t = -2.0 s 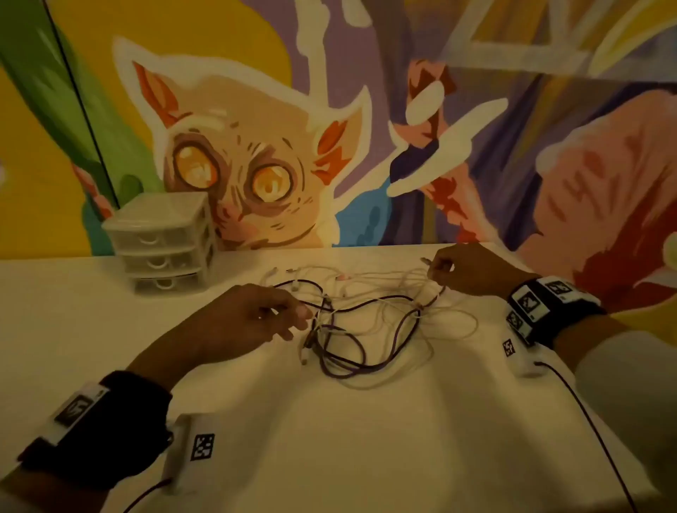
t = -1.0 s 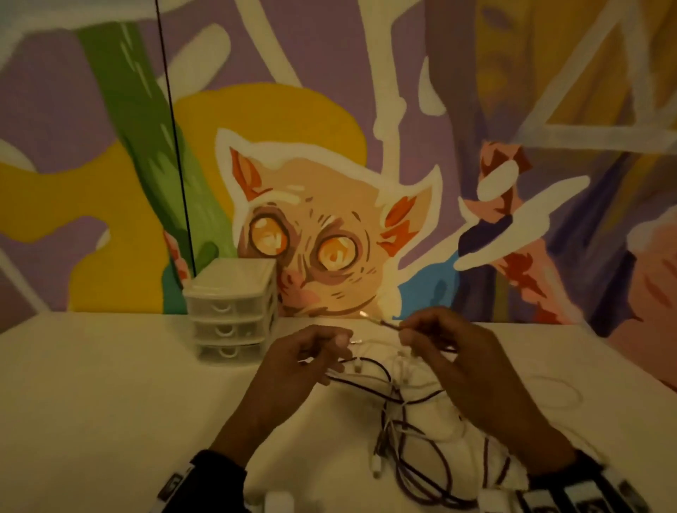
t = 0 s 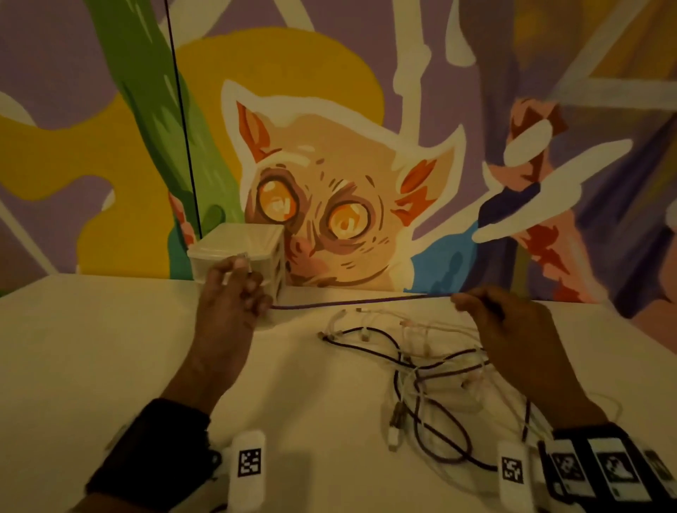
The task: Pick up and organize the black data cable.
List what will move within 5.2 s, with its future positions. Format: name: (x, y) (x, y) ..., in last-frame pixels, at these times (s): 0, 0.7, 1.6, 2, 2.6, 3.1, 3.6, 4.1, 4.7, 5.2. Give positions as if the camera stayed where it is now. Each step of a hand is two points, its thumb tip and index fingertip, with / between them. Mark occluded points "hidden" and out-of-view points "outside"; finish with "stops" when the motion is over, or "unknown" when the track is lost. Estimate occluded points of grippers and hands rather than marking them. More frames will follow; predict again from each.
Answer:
dark purple braided cable: (365, 301) (367, 305) (392, 289) (387, 325) (387, 328) (391, 277) (378, 295) (384, 280) (393, 272) (418, 330)
left hand: (248, 263)/(252, 264) (325, 290)/(335, 306) (320, 295)/(330, 301) (364, 330)/(368, 332) (367, 333)/(373, 338) (312, 271)/(322, 287) (307, 269)/(317, 283) (299, 268)/(309, 284) (300, 268)/(309, 281) (319, 275)/(342, 274)
right hand: (460, 297)/(456, 309) (406, 328)/(405, 345) (462, 289)/(470, 304) (412, 325)/(404, 334) (405, 334)/(401, 337) (463, 292)/(466, 290) (434, 323)/(453, 328) (479, 323)/(479, 288) (504, 286)/(501, 271) (455, 307)/(445, 295)

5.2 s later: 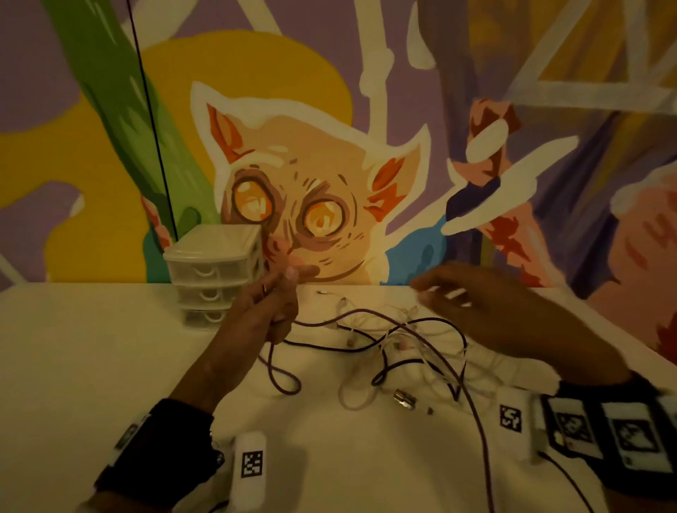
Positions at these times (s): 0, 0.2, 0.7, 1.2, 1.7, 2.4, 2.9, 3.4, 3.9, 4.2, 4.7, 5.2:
dark purple braided cable: (386, 317) (304, 330) (287, 354) (274, 425) (269, 404) (278, 409) (301, 409) (297, 414) (279, 414) (265, 407) (256, 413) (257, 417)
black data cable: (386, 336) (386, 336) (386, 336) (386, 336) (348, 347) (356, 314) (352, 336) (339, 335) (313, 314) (322, 305) (331, 307) (330, 298)
left hand: (293, 271)/(315, 269) (264, 260)/(279, 275) (218, 266)/(230, 274) (267, 277)/(280, 279) (281, 287)/(287, 278) (285, 289)/(289, 286) (305, 297)/(307, 298) (314, 303)/(324, 299) (276, 289)/(297, 290) (243, 275)/(256, 286) (298, 278)/(301, 282) (322, 300)/(319, 303)
right hand: (418, 295)/(409, 284) (326, 359)/(328, 311) (303, 376)/(305, 380) (347, 320)/(343, 320) (347, 315)/(351, 316) (380, 227)/(382, 237) (361, 303)/(361, 296) (335, 327)/(348, 317) (344, 329)/(342, 341) (381, 294)/(380, 300) (379, 284)/(380, 291) (356, 309)/(357, 321)

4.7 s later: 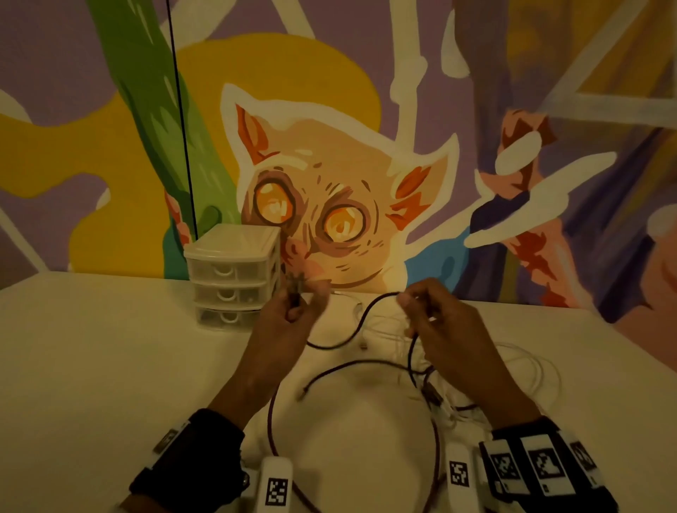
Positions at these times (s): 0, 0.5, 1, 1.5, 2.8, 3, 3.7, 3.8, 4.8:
dark purple braided cable: (271, 423) (271, 427) (250, 431) (253, 452) (428, 472) (426, 471) (431, 471) (430, 472) (423, 471)
black data cable: (362, 319) (360, 309) (356, 306) (359, 317) (382, 331) (371, 331) (393, 344) (384, 341) (383, 313)
left hand: (321, 284)/(323, 289) (344, 308)/(340, 311) (337, 320)/(330, 286) (326, 317)/(329, 323) (366, 333)/(372, 319) (330, 310)/(337, 317) (379, 340)/(379, 318) (377, 349)/(373, 352) (352, 321)/(356, 340)
right hand: (405, 296)/(405, 303) (378, 320)/(379, 333) (393, 318)/(395, 322) (383, 334)/(379, 345) (394, 343)/(390, 336) (394, 351)/(401, 362) (393, 347)/(394, 338) (389, 343)/(391, 334) (407, 318)/(399, 314)

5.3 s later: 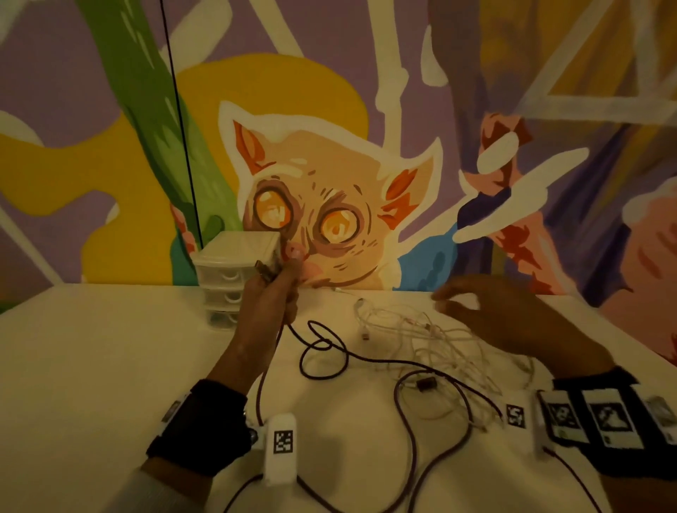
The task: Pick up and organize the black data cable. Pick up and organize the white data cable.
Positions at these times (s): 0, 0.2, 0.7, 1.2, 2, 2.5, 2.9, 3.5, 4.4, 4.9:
dark purple braided cable: (410, 465) (392, 512) outside outside (352, 491) (309, 428) (312, 428) (316, 422) (316, 430) (323, 437)
black data cable: (347, 354) (326, 343) (333, 334) (343, 333) (402, 452) (381, 435) (386, 439) (377, 416) (373, 414) (380, 398)
white data cable: (418, 338) (418, 338) (418, 338) (418, 338) (418, 338) (392, 356) (413, 283) (381, 326) (346, 324) (373, 280)
left hand: (297, 256)/(297, 273) (322, 241)/(312, 260) (323, 205)/(327, 231) (318, 214)/(319, 240) (312, 291)/(317, 300) (314, 307)/(327, 299) (311, 306)/(314, 304) (322, 307)/(344, 306) (320, 296)/(331, 306) (305, 290)/(323, 297)
right hand: (436, 306)/(433, 301) (331, 359)/(322, 320) (309, 393)/(297, 348) (313, 345)/(305, 354) (414, 326)/(408, 327) (372, 327)/(363, 327) (429, 238)/(428, 233) (375, 311)/(372, 305) (354, 339)/(351, 335) (405, 287)/(392, 311)

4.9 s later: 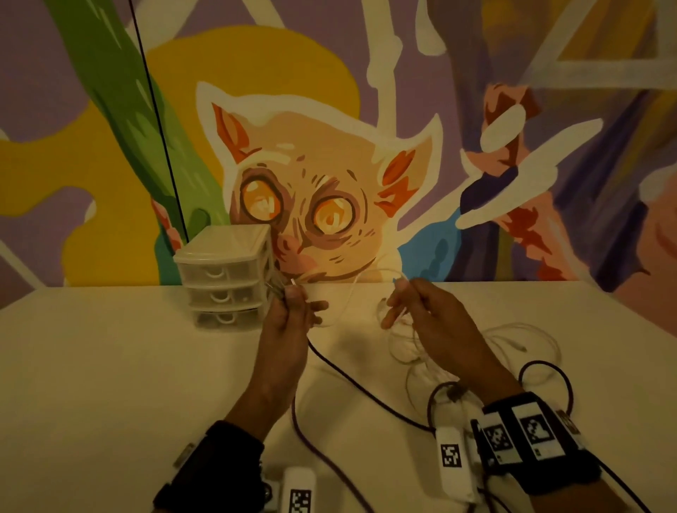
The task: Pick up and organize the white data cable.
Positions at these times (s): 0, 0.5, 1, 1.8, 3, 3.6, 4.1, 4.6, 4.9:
dark purple braided cable: (317, 452) (285, 441) (279, 439) (277, 445) (274, 454) (279, 464) (280, 456) (331, 496) (327, 488)
black data cable: (381, 404) (372, 429) (374, 430) (374, 430) (373, 439) (380, 446) (384, 440) (383, 443) (389, 442)
white data cable: (365, 273) (340, 355) (355, 314) (344, 303) (369, 294) (373, 319) (365, 294) (377, 314) (375, 296)
left hand: (293, 287)/(315, 293) (339, 303)/(338, 299) (346, 309)/(338, 322) (323, 298)/(328, 304) (322, 294)/(326, 304) (359, 315)/(362, 305) (309, 280)/(319, 283) (354, 316)/(357, 305) (316, 282)/(323, 285)
right hand: (405, 279)/(391, 306) (373, 326)/(366, 335) (375, 315)/(389, 332) (381, 317)/(382, 328) (427, 290)/(429, 303) (388, 320)/(383, 314) (421, 300)/(445, 320) (406, 306)/(396, 324) (435, 290)/(426, 307)

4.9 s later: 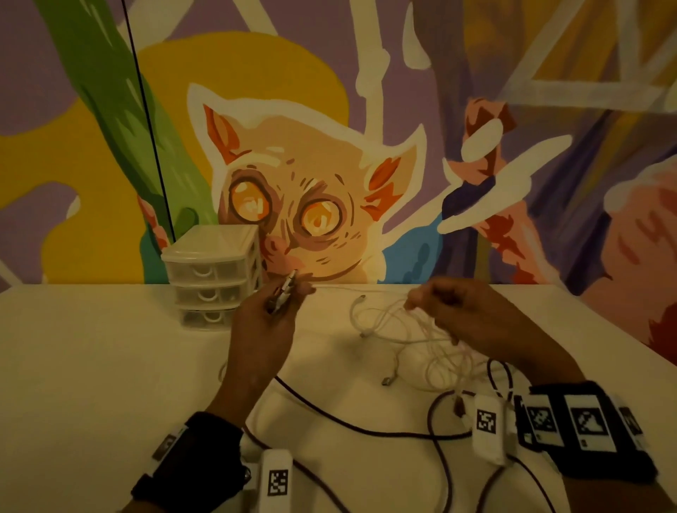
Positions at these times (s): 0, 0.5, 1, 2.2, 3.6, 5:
dark purple braided cable: (312, 476) outside outside (407, 498) (296, 410) (299, 422)
black data cable: (370, 433) (399, 441) (353, 427) (370, 459) (317, 411) (331, 423)
white data cable: (360, 290) (336, 374) (317, 340) (358, 456) (292, 393) (294, 412)
white USB cable: (418, 344) (418, 344) (418, 344) (418, 344) (377, 330) (339, 332)
left hand: (304, 282)/(311, 285) (267, 231)/(289, 247) (294, 226)/(270, 257) (271, 269)/(278, 292) (306, 310)/(321, 307) (304, 300)/(314, 289)
right hand: (416, 290)/(407, 306) (544, 279)/(530, 271) (288, 363)/(288, 332) (427, 444)/(388, 437) (342, 305)/(360, 302) (346, 336)/(349, 335)

